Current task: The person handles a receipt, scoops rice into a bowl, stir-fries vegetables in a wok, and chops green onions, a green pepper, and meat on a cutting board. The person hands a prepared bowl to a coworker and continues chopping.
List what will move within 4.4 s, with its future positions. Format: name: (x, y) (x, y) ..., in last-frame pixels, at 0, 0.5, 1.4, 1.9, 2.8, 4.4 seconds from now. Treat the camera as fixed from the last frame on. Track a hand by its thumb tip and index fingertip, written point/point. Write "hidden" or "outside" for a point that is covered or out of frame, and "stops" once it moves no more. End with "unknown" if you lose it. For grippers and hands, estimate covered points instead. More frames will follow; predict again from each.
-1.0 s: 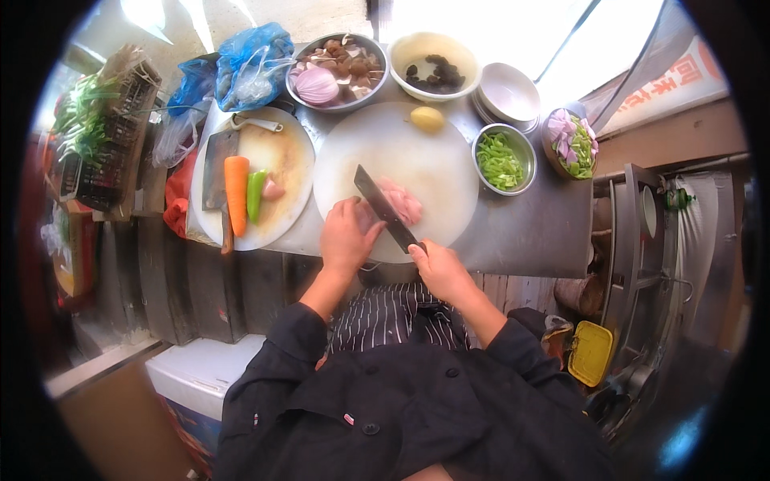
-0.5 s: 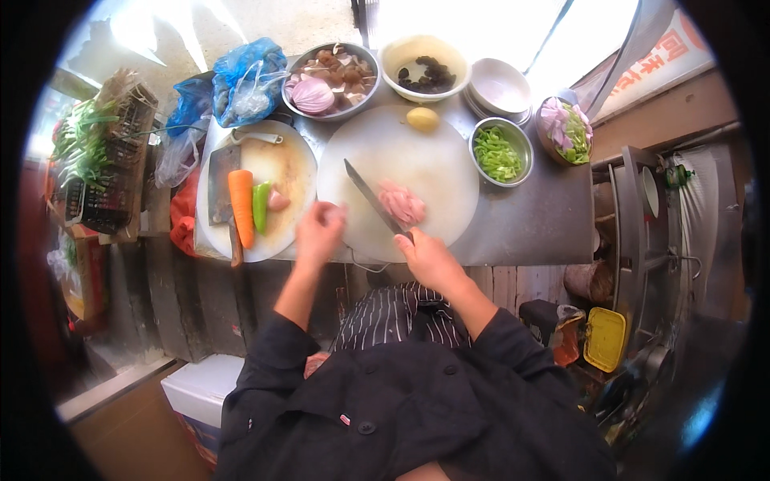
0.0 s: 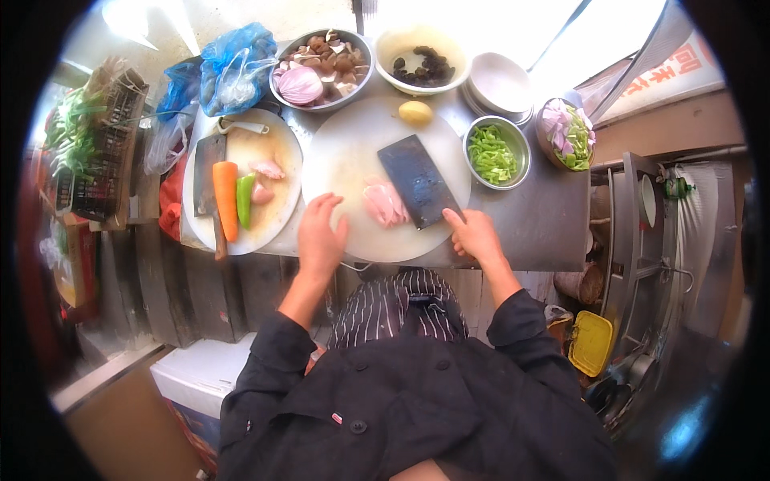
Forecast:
dark-bladed cleaver: (420, 184) (428, 196) (396, 179) (378, 173) (395, 198) (365, 175)
pile of raw meat slices: (385, 203) (405, 203) (401, 203) (402, 204) (398, 208) hidden
left hand: (343, 217)/(336, 198) (393, 203)/(393, 190) (394, 208)/(390, 192) (396, 211)/(387, 189) (394, 210)/(383, 193) (386, 206)/(380, 200)
right hand: (444, 210)/(454, 231) (453, 241)/(454, 220) (428, 205)/(432, 206) (412, 203)/(419, 206) (427, 228)/(435, 227) (395, 207)/(399, 206)

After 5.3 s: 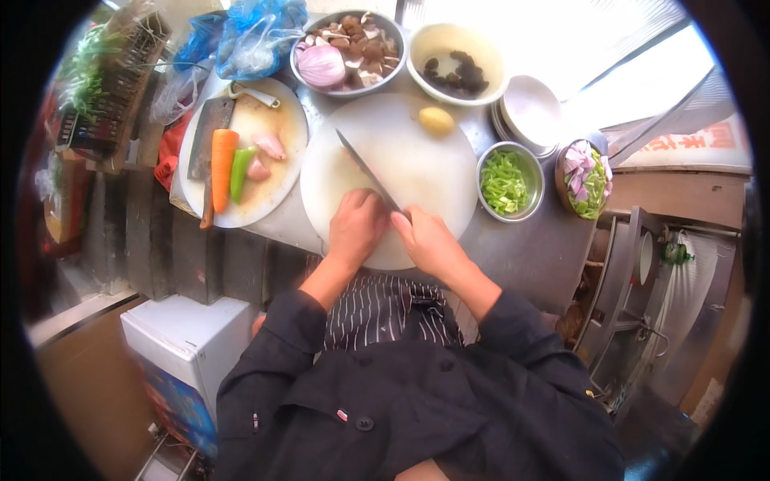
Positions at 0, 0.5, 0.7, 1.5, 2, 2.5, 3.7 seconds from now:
dark-bladed cleaver: (372, 178) (376, 184) (391, 183) (376, 177) (404, 204) (381, 185) (371, 179)
pile of raw meat slices: hidden (382, 219) (383, 212) (378, 212) (384, 212) (387, 217) (391, 199)
left hand: (381, 210)/(376, 199) (369, 198)/(370, 185) (369, 198)/(370, 184) (369, 200)/(368, 187) (386, 216)/(384, 209) (383, 217)/(381, 204) (380, 219)/(379, 205)
right hand: (396, 222)/(402, 214) (404, 221)/(409, 222) (418, 219)/(420, 227) (399, 217)/(405, 215) (431, 246)/(435, 241) (408, 223)/(413, 221) (397, 212)/(397, 208)

